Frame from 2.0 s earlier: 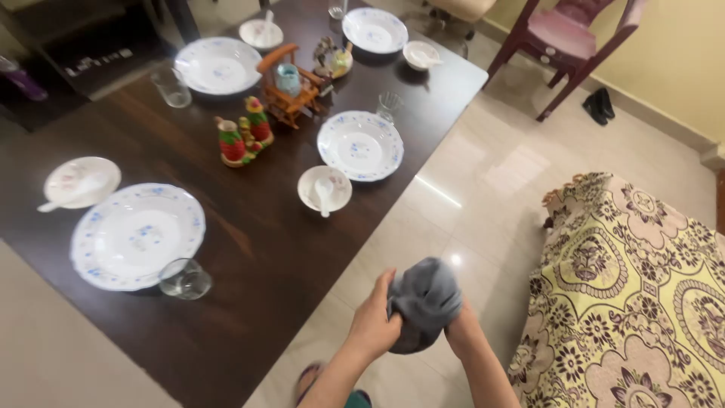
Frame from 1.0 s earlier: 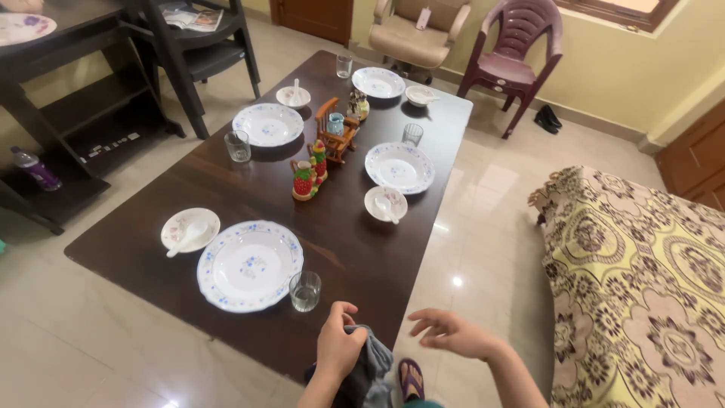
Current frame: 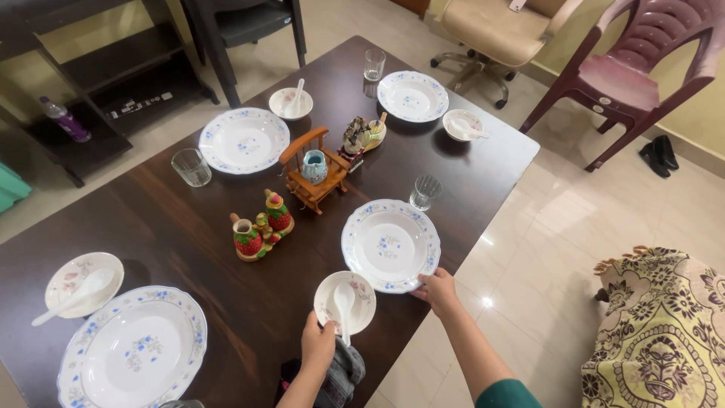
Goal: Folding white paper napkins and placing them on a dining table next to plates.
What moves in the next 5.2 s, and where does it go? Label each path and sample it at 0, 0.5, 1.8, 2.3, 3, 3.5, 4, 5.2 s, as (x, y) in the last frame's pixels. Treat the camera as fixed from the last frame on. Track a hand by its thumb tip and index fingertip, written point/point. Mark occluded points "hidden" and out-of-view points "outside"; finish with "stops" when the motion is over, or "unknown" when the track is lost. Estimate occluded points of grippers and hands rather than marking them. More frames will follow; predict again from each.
gray cloth: (338, 376) (338, 376) (338, 376) (338, 376) (297, 392) (191, 400) (128, 310) (99, 264)
left hand: (331, 321)/(329, 309) (329, 335)/(326, 323) (325, 327)/(322, 314) (295, 340)/(302, 344) outside/(242, 398) outside (22, 338)/(29, 321) (15, 235)/(45, 208)
right hand: (422, 275)/(422, 269) (430, 240)/(462, 222) (419, 214)/(439, 184) (415, 290)/(419, 293) outside/(294, 390) outside (81, 330)/(88, 321) (53, 244)/(77, 232)

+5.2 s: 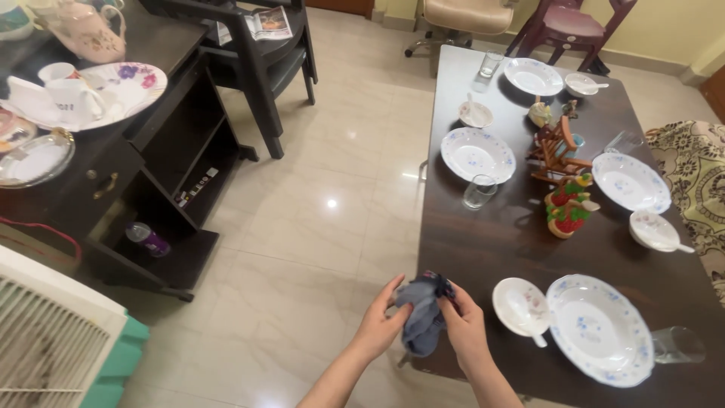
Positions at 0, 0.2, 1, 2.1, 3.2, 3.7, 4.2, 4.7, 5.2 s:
gray cloth: (423, 311) (389, 289) (288, 155) (171, 82) (167, 70) (147, 83) (114, 35) (147, 53) (125, 47)
left hand: (407, 308)/(401, 276) (378, 271)/(383, 258) (236, 149)/(244, 144) outside outside (52, 56)/(50, 55) (142, 35)/(141, 24) (149, 51)/(138, 46) (185, 20)/(193, 23)
right hand: (442, 298)/(440, 281) (403, 266)/(405, 255) (296, 150)/(281, 131) (160, 67)/(165, 78) (158, 59)/(161, 67) (150, 82)/(155, 67) (151, 34)/(153, 41) (185, 33)/(180, 43) (213, 37)/(211, 46)

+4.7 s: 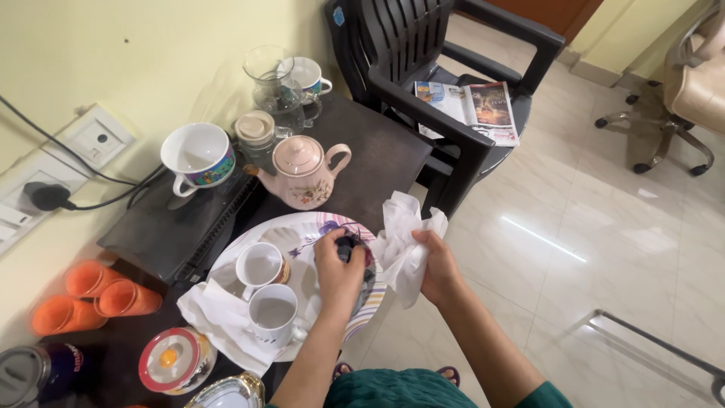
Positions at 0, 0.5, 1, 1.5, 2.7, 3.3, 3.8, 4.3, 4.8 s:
gray cloth: (358, 261) (336, 270) hidden hidden hidden hidden hidden hidden hidden
bunch of white paper napkins: (406, 244) (470, 259) outside outside outside outside outside outside outside
left hand: (357, 247)/(342, 231) (436, 239)/(437, 224) (646, 330)/(643, 324) outside outside outside outside outside outside
right hand: (417, 232)/(397, 227) (457, 245)/(440, 240) (661, 346)/(674, 342) outside outside outside outside outside outside

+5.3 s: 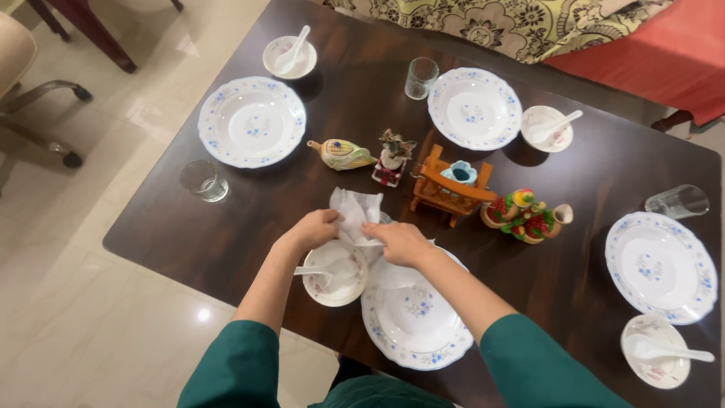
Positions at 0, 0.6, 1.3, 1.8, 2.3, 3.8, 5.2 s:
small floral bowl with spoon: (334, 273) (328, 266) (332, 247) (327, 246) (325, 246) (317, 244) (317, 244)
white paper napkin: (394, 270) (394, 273) (391, 270) (396, 252) (376, 265) (428, 266) (525, 283)
left hand: (334, 231)/(339, 219) (307, 249)/(314, 245) (306, 236)/(313, 229) (301, 235)/(306, 220) (296, 240)/(299, 223) (393, 249)/(409, 239) (521, 281)/(509, 273)
right hand: (390, 244)/(363, 227) (391, 246)/(372, 247) (393, 245)/(382, 244) (409, 230)/(400, 225) (381, 249)/(368, 240) (460, 245)/(450, 240) (547, 266)/(538, 251)

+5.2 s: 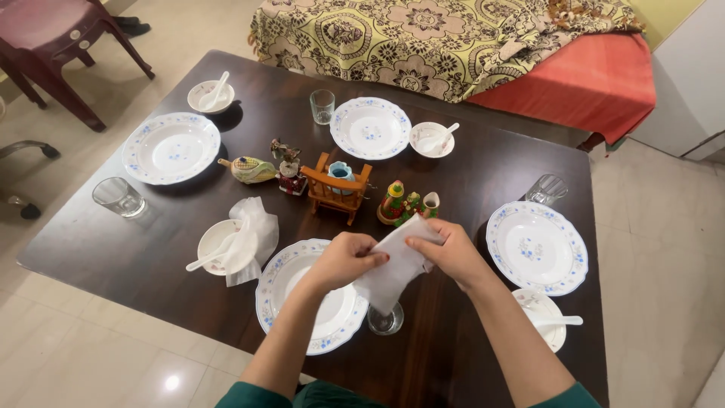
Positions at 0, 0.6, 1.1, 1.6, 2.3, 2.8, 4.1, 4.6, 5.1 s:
white paper napkin: (395, 262) (399, 270) (391, 274) (396, 272) (387, 278) (380, 303) (372, 333) stops
white paper napkin: (244, 270) (244, 270) (244, 270) (244, 270) (244, 270) (244, 270) (244, 270) (244, 270) (173, 325)
left hand: (387, 258)/(383, 256) (386, 254)/(387, 270) (377, 260)/(380, 263) (381, 262)/(384, 266) (369, 278)/(375, 260) (372, 316)/(373, 295) (369, 327)/(365, 316) (318, 307)/(319, 293) (184, 330)/(156, 324)
right hand: (411, 245)/(407, 234) (414, 261)/(407, 251) (408, 273)/(399, 269) (415, 266)/(413, 236) (405, 270)/(400, 245) (402, 299)/(397, 287) (392, 348)/(386, 324) (403, 312)/(392, 302) (390, 313)/(384, 303)

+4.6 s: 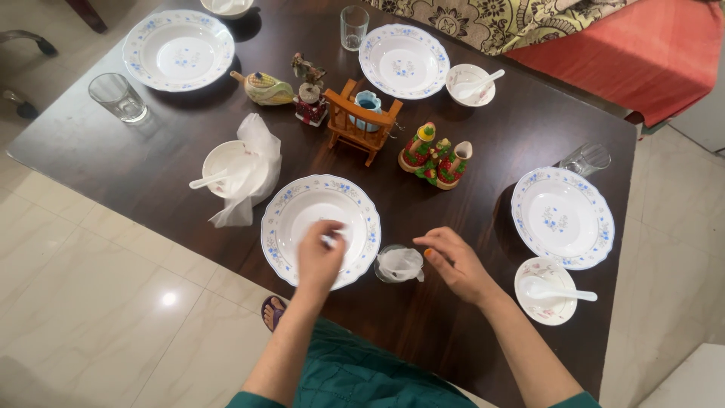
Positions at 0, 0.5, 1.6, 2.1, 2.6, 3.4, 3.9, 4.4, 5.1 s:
white paper napkin: (239, 204) (195, 238) (252, 262) (289, 278) (306, 247) (402, 303) (442, 330) (441, 356) (424, 391)
left hand: (339, 239)/(341, 225) (203, 246)/(177, 236) (270, 204)/(268, 219) (249, 243)/(262, 250) (281, 228)/(297, 231) (317, 293)/(347, 270) (420, 311)/(412, 315) (428, 341)/(418, 327) (398, 326)/(407, 334)
right hand: (426, 254)/(415, 244) (414, 253)/(409, 242) (280, 241)/(279, 238) (348, 249)/(342, 249) (365, 234)/(370, 217) (456, 262)/(455, 267) (482, 257)/(466, 256) (432, 321)/(427, 314) (428, 347)/(421, 347)

